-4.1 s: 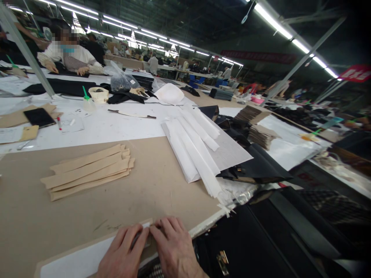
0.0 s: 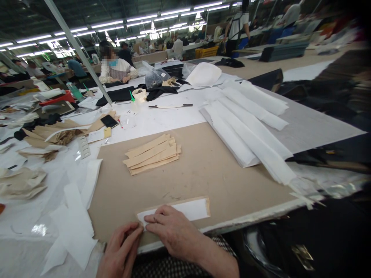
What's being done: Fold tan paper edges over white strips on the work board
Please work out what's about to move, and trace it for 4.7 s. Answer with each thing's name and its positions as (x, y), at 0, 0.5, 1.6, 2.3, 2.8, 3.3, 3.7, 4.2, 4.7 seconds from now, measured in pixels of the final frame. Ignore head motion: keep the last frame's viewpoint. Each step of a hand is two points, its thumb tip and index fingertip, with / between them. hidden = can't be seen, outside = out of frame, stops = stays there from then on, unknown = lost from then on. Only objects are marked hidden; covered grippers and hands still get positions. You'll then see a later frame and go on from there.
left hand: (136, 244)/(141, 229) (132, 236)/(138, 222) (136, 222)/(136, 215) (137, 223)/(140, 212) (133, 226)/(135, 219) (134, 231)/(139, 218) (134, 227)/(138, 217) (134, 228)/(141, 216) (136, 226)/(139, 219)
right hand: (157, 234)/(147, 231) (155, 233)/(147, 231) (148, 235)/(141, 220) (149, 235)/(142, 220) (150, 233)/(141, 222) (149, 233)/(141, 221) (150, 233)/(141, 221) (149, 232)/(141, 221) (150, 228)/(145, 226)

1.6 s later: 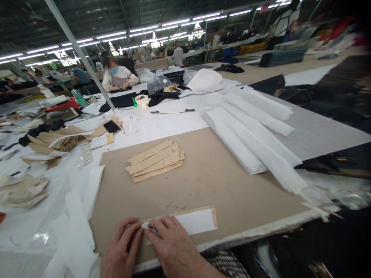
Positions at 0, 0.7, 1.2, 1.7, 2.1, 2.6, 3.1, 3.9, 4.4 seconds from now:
tan paper strip with white lining: (179, 225) (179, 225) (180, 225) (180, 224) (180, 225) (180, 225) (180, 226) (180, 236) (181, 235)
left hand: (139, 234)/(139, 226) (140, 236)/(143, 224) (135, 239)/(137, 231) (137, 244)/(142, 230) (137, 239)/(141, 228) (137, 241)/(144, 227) (139, 239)/(142, 231) (141, 240)/(142, 219) (140, 236)/(140, 225)
right hand: (152, 249)/(145, 233) (153, 249)/(146, 233) (154, 248)/(145, 235) (153, 247)/(145, 234) (154, 248)/(144, 234) (153, 247)/(144, 233) (154, 242)/(148, 239) (157, 249)/(156, 236) (156, 244)/(154, 232)

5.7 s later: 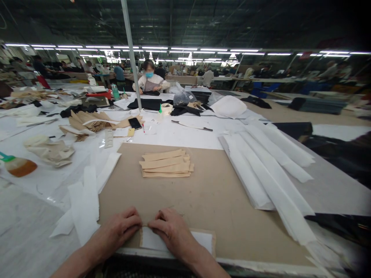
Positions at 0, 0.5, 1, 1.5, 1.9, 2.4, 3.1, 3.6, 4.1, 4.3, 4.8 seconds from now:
tan paper strip with white lining: (177, 241) (176, 239) (176, 240) (173, 243) (177, 246) (179, 246) (187, 241) (195, 243) (194, 242) (193, 243) (197, 244)
left hand: (139, 225)/(141, 230) (130, 239)/(144, 228) (145, 235)/(151, 232) (146, 241)/(160, 234) (173, 249)/(178, 238) (191, 245)/(198, 238) (207, 240)/(207, 229) (214, 241)/(216, 238) (212, 238)/(213, 234) (214, 239)/(213, 236) (212, 241)/(215, 235)
right hand: (153, 228)/(149, 229) (152, 240)/(150, 234) (162, 237)/(160, 232) (191, 241)/(185, 235) (195, 243)/(191, 235) (203, 242)/(203, 240) (224, 256)/(220, 245) (229, 258)/(224, 243) (227, 256)/(224, 240) (221, 256)/(222, 239) (234, 258)/(226, 245)

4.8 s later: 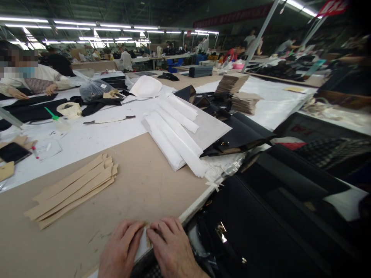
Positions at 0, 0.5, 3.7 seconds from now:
tan paper strip with white lining: (117, 261) (118, 264) outside
left hand: (140, 235)/(143, 225) (134, 246)/(145, 229) outside
right hand: (153, 239)/(147, 232) (157, 239)/(147, 233) outside

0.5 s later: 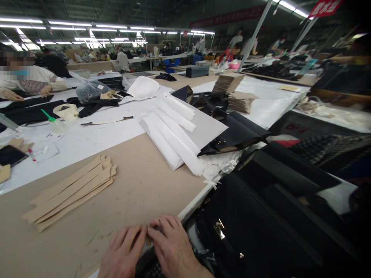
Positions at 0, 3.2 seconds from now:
tan paper strip with white lining: (118, 263) outside
left hand: (134, 244)/(145, 228) outside
right hand: (156, 237)/(146, 231) outside

